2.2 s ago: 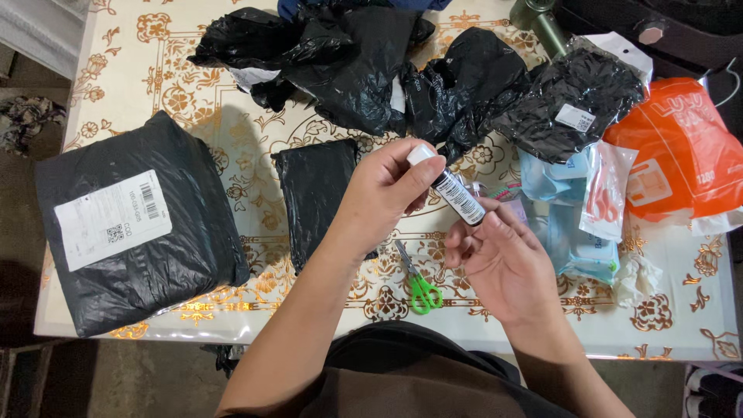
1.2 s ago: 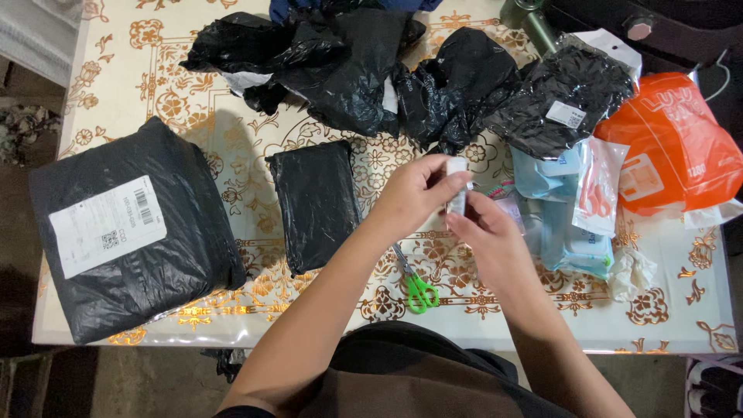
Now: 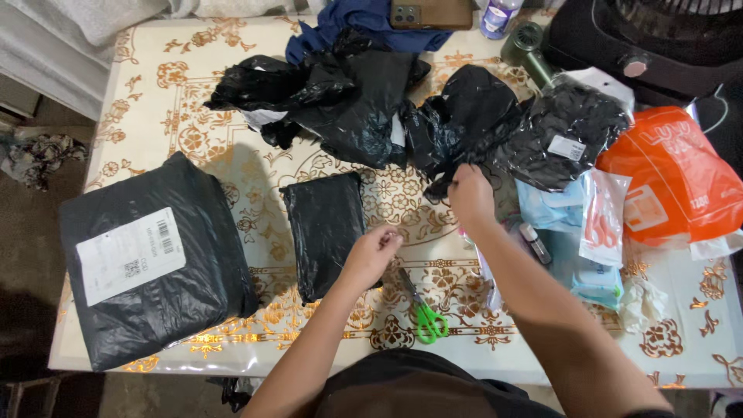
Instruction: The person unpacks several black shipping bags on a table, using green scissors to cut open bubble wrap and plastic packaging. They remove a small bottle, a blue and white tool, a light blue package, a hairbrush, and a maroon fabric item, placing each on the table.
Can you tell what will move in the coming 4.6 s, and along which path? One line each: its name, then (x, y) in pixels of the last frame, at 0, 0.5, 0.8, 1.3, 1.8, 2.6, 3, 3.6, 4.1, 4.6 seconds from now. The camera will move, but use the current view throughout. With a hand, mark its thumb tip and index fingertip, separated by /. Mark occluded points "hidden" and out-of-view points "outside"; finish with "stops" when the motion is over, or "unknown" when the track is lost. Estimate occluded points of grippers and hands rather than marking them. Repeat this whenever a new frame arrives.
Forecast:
black shipping bag with white label: (447, 145) (418, 254) (405, 313) (376, 314) (353, 284) (316, 290) (324, 298) (332, 307) (322, 296) (349, 320)
left hand: (402, 237)/(399, 232) (408, 247)/(408, 249) (392, 286)/(384, 270) (352, 278)/(351, 270) (359, 293)/(360, 277) (318, 294)/(309, 280) (340, 294)/(338, 289) (347, 292)/(347, 287) (360, 293)/(358, 289) (293, 268)/(288, 266)
right hand: (451, 184)/(455, 178) (428, 307)/(435, 299) (424, 282)/(451, 255) (425, 260)/(421, 256) (378, 302)/(382, 271) (351, 290)/(354, 285) (366, 290)/(373, 284) (384, 288)/(391, 282) (377, 297)/(373, 293) (403, 308)/(406, 305)

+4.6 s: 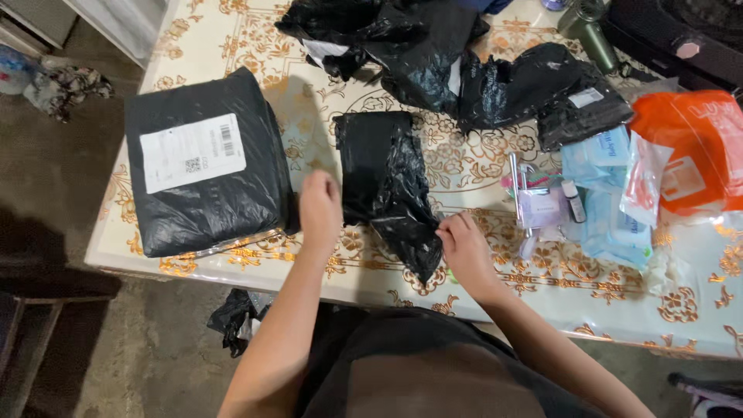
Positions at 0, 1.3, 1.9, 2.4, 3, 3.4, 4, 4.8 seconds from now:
black shipping bag with white label: (406, 209) (419, 209) (409, 203) (485, 161) (371, 137) (253, 240) (251, 311) (251, 311)
blue and white tongue scraper tool: hidden hidden (428, 225) (430, 223) (432, 220) (446, 202) (396, 217) (453, 202)
left hand: (338, 184)/(333, 182) (433, 223)/(416, 199) (386, 210)/(378, 186) (411, 239)/(414, 241) (318, 166)/(325, 162) (189, 207)/(201, 199) (357, 243)/(355, 214) (432, 216)/(425, 207)
right hand: (439, 231)/(443, 228) (436, 241)/(450, 216) (431, 242)/(439, 234) (449, 211)/(444, 202) (460, 240)/(442, 241) (466, 225)/(444, 217) (425, 220)/(399, 230) (496, 185)/(482, 191)

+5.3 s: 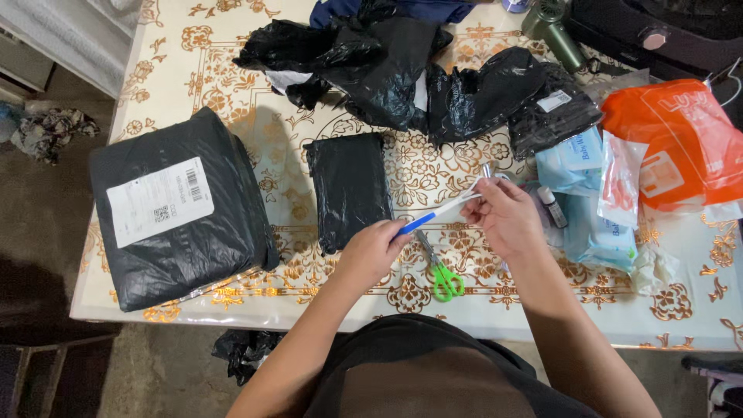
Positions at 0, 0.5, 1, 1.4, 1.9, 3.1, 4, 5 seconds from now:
blue and white tongue scraper tool: (441, 211) (451, 186) (469, 188) (510, 200) (519, 208) stops
crumpled black shipping bag: (484, 96) (484, 96) (484, 96) (484, 96) (484, 96) (433, 159) (398, 228) (431, 254)
light blue bottle: hidden hidden hidden hidden hidden hidden (375, 262) (401, 248)
clear bubble wrap: hidden hidden hidden hidden hidden hidden (375, 262) (401, 244)
left hand: (410, 236)/(405, 225) (405, 220)/(410, 202) (429, 237)/(430, 213) (416, 237)/(414, 218) (419, 237)/(418, 220) (418, 222)/(406, 193) (362, 294)/(376, 280) (350, 266)/(356, 256)
right hand: (488, 181)/(480, 188) (511, 168)/(494, 162) (469, 193)/(462, 186) (510, 200)/(516, 185) (537, 151)/(533, 115) (475, 140)/(449, 129) (438, 203)/(446, 188) (402, 269)/(399, 227)

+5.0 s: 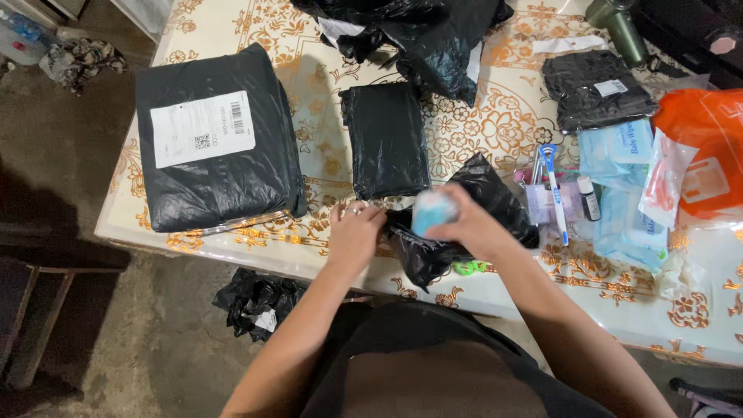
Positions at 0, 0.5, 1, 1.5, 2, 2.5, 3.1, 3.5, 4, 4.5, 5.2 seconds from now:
crumpled black shipping bag: (470, 215) (340, 265) (221, 333) (231, 342) (260, 365) stops
light blue bottle: (433, 214) (448, 183) (410, 188) (412, 205) (414, 195) (412, 191) (406, 175) (412, 168) (420, 162) (434, 180) (436, 228)
clear bubble wrap: (433, 209) (445, 183) (406, 189) (416, 205) (420, 199) (419, 191) (412, 174) (422, 169) (430, 163) (442, 181) (442, 231)
green scissors: (468, 267) (468, 267) (468, 267) (468, 267) (468, 267) (462, 242) (450, 254) (458, 240) (465, 237) (471, 236) (476, 228)
left hand: (377, 227)/(383, 219) (281, 266)/(291, 256) (172, 336)/(183, 322) (419, 230)/(398, 195) (414, 190)/(419, 185) (396, 173)/(418, 178) (397, 160)/(409, 159) (418, 164)/(407, 144) (429, 160)/(406, 132) (450, 188)/(422, 145) (443, 230)/(423, 192)
right hand: (432, 233)/(432, 193) (478, 168)/(463, 153) (435, 171)/(420, 156) (429, 183)/(424, 174) (478, 265)/(484, 245) (473, 255)/(481, 239) (451, 276)/(455, 237) (452, 259)/(454, 225) (458, 257)/(461, 223) (460, 246)/(464, 220) (466, 222)/(466, 213)

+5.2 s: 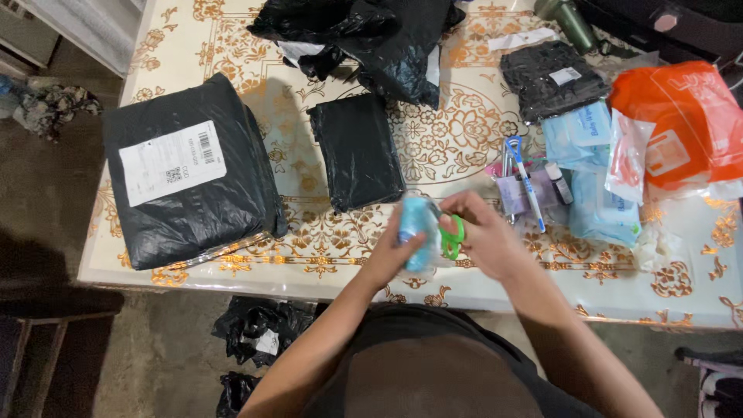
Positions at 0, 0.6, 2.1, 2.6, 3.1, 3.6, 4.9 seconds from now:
light blue bottle: (414, 232) (340, 193) (384, 192) (411, 212) (445, 196) (464, 183) (448, 186)
clear bubble wrap: (420, 235) (352, 193) (398, 199) (410, 204) (377, 208) (235, 350) hidden
green scissors: (448, 230) (438, 257) (430, 246) stops
left hand: (421, 233)/(400, 197) (349, 185)/(334, 168) (387, 197)/(377, 168) (393, 190)/(396, 175) (353, 180)/(357, 172) (251, 316)/(249, 301) (456, 204)/(445, 164)
right hand: (441, 224)/(441, 215) (445, 267)/(439, 245) (404, 198)/(408, 184) (414, 195)/(414, 180) (482, 162)/(475, 167) (507, 156)/(500, 156) (465, 178)/(458, 153)

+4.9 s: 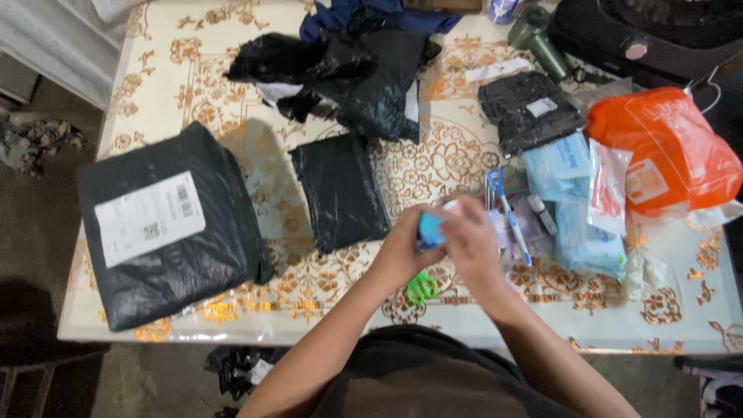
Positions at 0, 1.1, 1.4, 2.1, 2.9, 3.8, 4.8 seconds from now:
light blue bottle: (434, 226) (525, 189) stops
wide black shipping bag with COD label: (377, 87) (410, 157) (340, 246) (352, 253) (380, 240) (369, 232) (416, 216)
left hand: (442, 249)/(429, 209) (369, 174)/(375, 165) (300, 244)/(304, 237) (347, 289)/(340, 277) (311, 228)/(319, 215) (299, 224)/(298, 209) (420, 263)/(380, 234)
right hand: (449, 225)/(441, 202) (464, 192)/(468, 174) (370, 275)/(366, 247) (369, 271)/(367, 270) (398, 260)/(392, 257) (412, 261)/(413, 243) (409, 222)/(415, 213)

